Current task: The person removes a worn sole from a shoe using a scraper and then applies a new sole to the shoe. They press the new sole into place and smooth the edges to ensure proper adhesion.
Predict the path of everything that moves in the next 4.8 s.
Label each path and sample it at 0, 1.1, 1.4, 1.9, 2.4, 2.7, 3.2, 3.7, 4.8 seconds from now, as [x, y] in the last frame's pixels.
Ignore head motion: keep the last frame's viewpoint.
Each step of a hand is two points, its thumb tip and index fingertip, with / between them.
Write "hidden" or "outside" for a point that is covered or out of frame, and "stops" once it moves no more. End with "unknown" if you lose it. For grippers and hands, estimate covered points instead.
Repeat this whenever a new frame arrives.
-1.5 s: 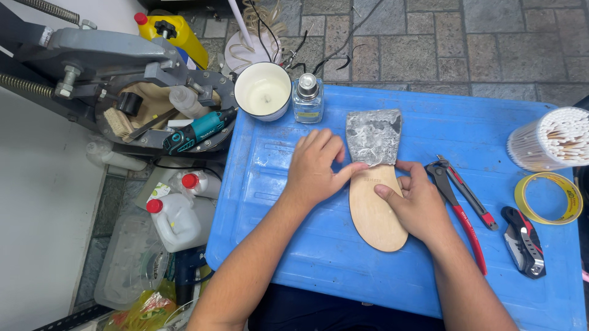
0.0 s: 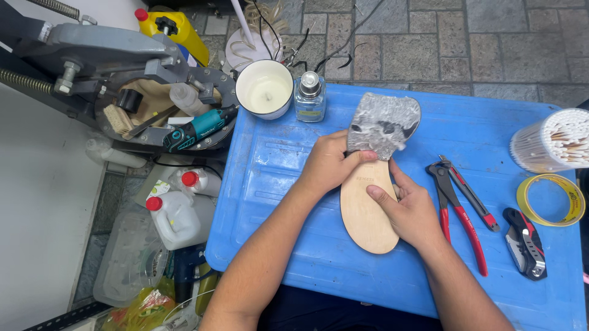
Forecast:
tan shoe sole with black heel and grey worn layer: [373, 179] [367, 223] [382, 225] [383, 231] [385, 230] [362, 223] [359, 224] stops
red-handled end-cutting pliers: [453, 208] [453, 208] [453, 208] [453, 208] [453, 208] [449, 198] [445, 138] [447, 126] [447, 126]
left hand: [374, 155]/[372, 139] [392, 201]/[376, 196] [393, 195]/[367, 193] [383, 201]/[365, 201] [379, 198]/[356, 197] [365, 192]/[344, 191] [367, 193]/[361, 178] [370, 196]/[364, 184] [372, 206]/[361, 186]
right hand: [369, 189]/[388, 158] [371, 202]/[370, 206] [371, 203]/[363, 200] [376, 211]/[367, 209] [384, 206]/[372, 204] [425, 223]/[449, 207] [445, 158]/[456, 143] [404, 157]/[413, 141] [377, 187]/[386, 180]

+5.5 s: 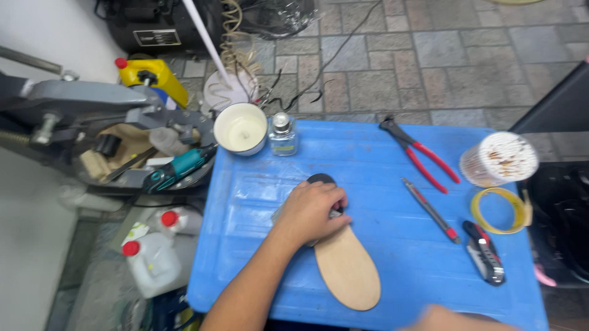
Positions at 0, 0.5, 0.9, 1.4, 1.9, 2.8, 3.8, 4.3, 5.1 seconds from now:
tan shoe sole with black heel and grey worn layer: [341, 245] [349, 225] [350, 232] [358, 238] [370, 237] [381, 225] [368, 184] stops
left hand: [346, 223]/[338, 209] [350, 201]/[343, 195] [369, 205]/[335, 197] [361, 202]/[347, 208] [357, 200]/[340, 212] [365, 202]/[344, 199] [347, 193]/[350, 192] [347, 196]/[350, 195] [353, 197]/[351, 187]
right hand: [353, 238]/[361, 231] [354, 202]/[364, 193] [348, 218]/[340, 202] [353, 211]/[347, 188] [361, 213]/[358, 208] [371, 193]/[366, 190] [355, 200]/[356, 188] [356, 200]/[359, 193] [374, 195]/[369, 174]

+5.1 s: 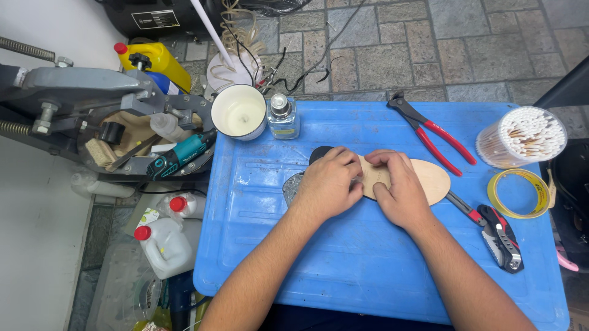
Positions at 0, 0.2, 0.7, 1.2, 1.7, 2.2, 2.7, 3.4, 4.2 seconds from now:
tan shoe sole with black heel and grey worn layer: [374, 177] [374, 179] [373, 183] [371, 180] [371, 178] [372, 178] [370, 178] [371, 184] [381, 164]
left hand: [359, 187]/[356, 176] [361, 181]/[359, 171] [358, 179]/[358, 176] [358, 176]/[358, 177] [358, 171]/[358, 176] [358, 173]/[359, 176] [358, 173]/[359, 175] [366, 180]/[343, 183] [347, 159]/[359, 170]
right hand: [381, 185]/[376, 162] [379, 184]/[374, 166] [382, 183]/[376, 172] [378, 181]/[375, 174] [377, 180]/[375, 174] [376, 179]/[375, 170] [375, 180]/[372, 159] [361, 203]/[368, 165] [408, 181]/[433, 174]

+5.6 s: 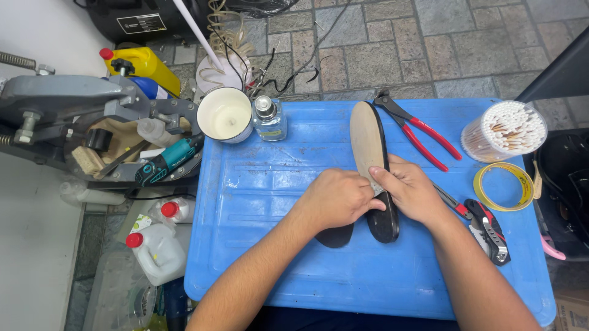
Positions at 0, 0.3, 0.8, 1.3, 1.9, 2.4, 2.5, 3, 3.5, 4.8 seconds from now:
tan shoe sole with black heel and grey worn layer: [373, 173] [367, 175] [364, 167] [338, 193] [331, 187] [333, 188] [336, 188] [335, 190] stops
left hand: [383, 208]/[360, 201] [385, 208]/[364, 205] [374, 188]/[355, 182] [357, 187]/[348, 162] [329, 173]/[329, 166] [332, 173]/[329, 168] [333, 171]/[329, 166] [362, 149]/[348, 164] [338, 138]/[340, 151] [341, 177]/[343, 168]
right hand: [375, 169]/[368, 175] [378, 167]/[373, 185] [379, 167]/[370, 168] [360, 185]/[353, 174] [342, 175]/[359, 174] [341, 177]/[353, 183] [343, 176]/[356, 185] [349, 187]/[360, 198] [347, 192]/[369, 202] [358, 189]/[357, 201]

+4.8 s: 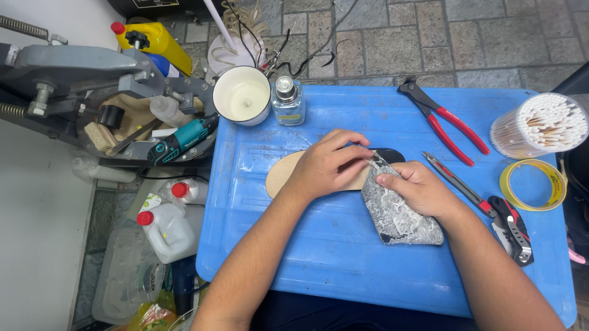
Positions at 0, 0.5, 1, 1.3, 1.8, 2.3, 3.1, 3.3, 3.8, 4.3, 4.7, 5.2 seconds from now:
left hand: [363, 165]/[367, 155] [358, 152]/[354, 137] [358, 153]/[356, 149] [363, 165]/[368, 155] [365, 159]/[364, 151] [364, 159]/[361, 152] [365, 155]/[363, 150] [367, 158]/[365, 154] [353, 145]/[350, 136] [357, 153]/[357, 141] [350, 154]/[357, 146] [346, 151]/[349, 146]
right hand: [378, 179]/[375, 190] [377, 180]/[377, 191] [374, 179]/[372, 190] [375, 179]/[368, 185] [370, 177]/[366, 185] [371, 178]/[371, 188] [371, 178]/[369, 187] [370, 179]/[369, 188] [369, 176]/[360, 165] [369, 159]/[368, 167] [368, 159]/[374, 163] [365, 165]/[376, 166]

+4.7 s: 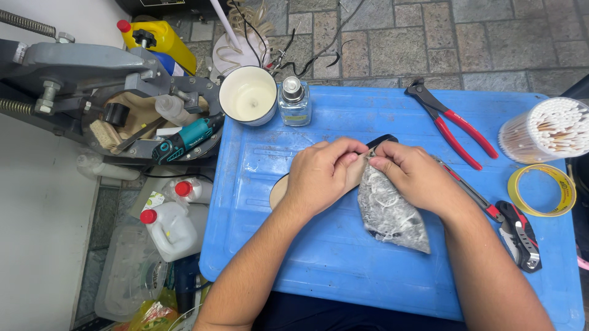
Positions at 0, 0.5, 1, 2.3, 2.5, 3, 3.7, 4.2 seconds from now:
tan shoe sole with black heel and grey worn layer: [350, 175] [348, 172] [349, 175] [352, 177] [351, 179] [350, 181] [344, 192] [343, 195]
left hand: [355, 154]/[362, 146] [350, 151]/[354, 146] [356, 153]/[361, 143] [366, 155]/[367, 149] [369, 156]/[364, 148] [356, 151]/[352, 146] [364, 181]/[367, 164] [375, 198]/[362, 169]
right hand: [372, 159]/[378, 164] [370, 165]/[380, 166] [383, 157]/[378, 148] [369, 163]/[377, 154] [354, 182]/[377, 154] [358, 163]/[371, 156] [359, 174]/[379, 160] [365, 177]/[367, 175]

